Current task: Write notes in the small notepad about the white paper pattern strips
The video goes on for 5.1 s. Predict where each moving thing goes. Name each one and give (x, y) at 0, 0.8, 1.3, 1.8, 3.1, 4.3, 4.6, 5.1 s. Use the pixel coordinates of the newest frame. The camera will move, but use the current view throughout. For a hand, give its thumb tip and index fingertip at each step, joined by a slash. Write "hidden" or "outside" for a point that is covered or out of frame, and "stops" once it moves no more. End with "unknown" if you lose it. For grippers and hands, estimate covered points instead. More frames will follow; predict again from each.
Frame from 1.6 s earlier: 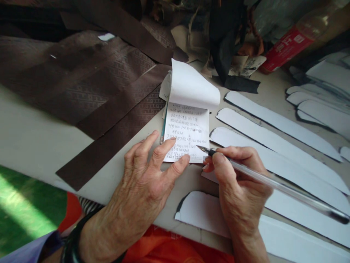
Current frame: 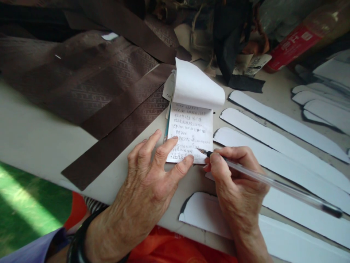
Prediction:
clear ballpoint pen with black ends: (269, 181) (268, 181) (268, 181) (261, 182) (252, 178) (253, 177) (254, 178) (258, 181)

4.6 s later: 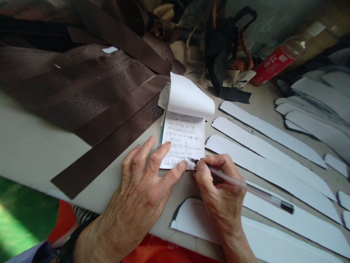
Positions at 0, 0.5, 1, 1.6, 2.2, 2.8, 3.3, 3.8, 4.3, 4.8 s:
clear ballpoint pen with black ends: (241, 184) (244, 187) (245, 186) (241, 186) (239, 182) (243, 188) (243, 191) (242, 189) (238, 188) (241, 190)
right hand: (203, 164)/(202, 168) (202, 164)/(203, 168) (202, 164)/(202, 168) (201, 164)/(202, 168) (200, 162)/(202, 161) (201, 166)/(201, 165) (199, 168)/(199, 171) (199, 166)/(199, 168) (199, 164)/(198, 166) (200, 165)/(200, 169)

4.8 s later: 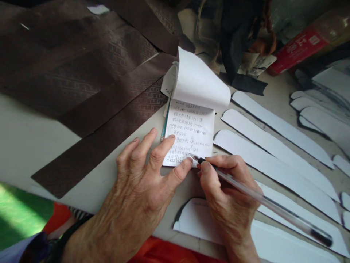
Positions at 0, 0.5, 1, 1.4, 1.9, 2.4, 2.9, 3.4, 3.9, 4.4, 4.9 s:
clear ballpoint pen with black ends: (260, 198) (260, 198) (257, 197) (257, 198) (257, 198) (261, 195) (277, 189) (285, 192) (282, 195) (278, 195) (271, 200)
right hand: (208, 164)/(209, 168) (206, 163)/(207, 168) (205, 163)/(206, 167) (205, 164)/(205, 170) (204, 164)/(204, 168) (207, 163)/(209, 167) (221, 160)/(223, 166) (234, 158)/(237, 165) (228, 161)/(234, 167) (221, 163)/(225, 169) (215, 165)/(215, 170)

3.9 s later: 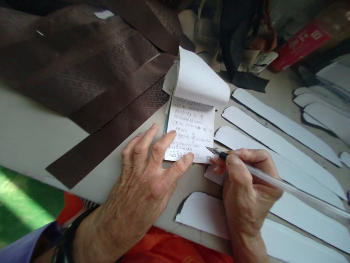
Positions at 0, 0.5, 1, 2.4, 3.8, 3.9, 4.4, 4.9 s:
clear ballpoint pen with black ends: (280, 185) (276, 185) (269, 190) (267, 190) (263, 189) stops
right hand: (228, 155)/(233, 160) (221, 157)/(225, 163) (215, 159)/(215, 164) (215, 160)/(215, 164) (213, 159)/(212, 164) stops

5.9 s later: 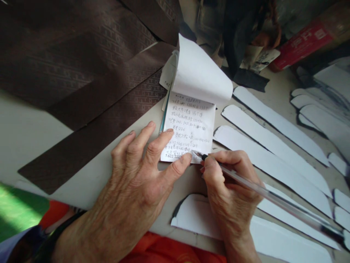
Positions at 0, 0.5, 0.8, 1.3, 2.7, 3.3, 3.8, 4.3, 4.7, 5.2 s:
clear ballpoint pen with black ends: (268, 195) (267, 193) (272, 196) (270, 195) hidden hidden (292, 164) (322, 175) (342, 187) outside

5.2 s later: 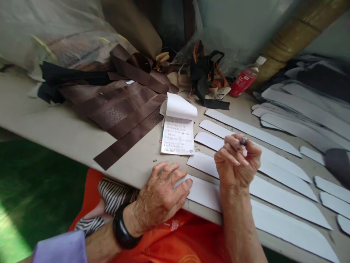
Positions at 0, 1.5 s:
clear ballpoint pen with black ends: (243, 142) (233, 146)
left hand: (185, 190)/(192, 183) (172, 173)/(180, 166)
right hand: (248, 142)/(246, 144) (225, 139)/(219, 147)

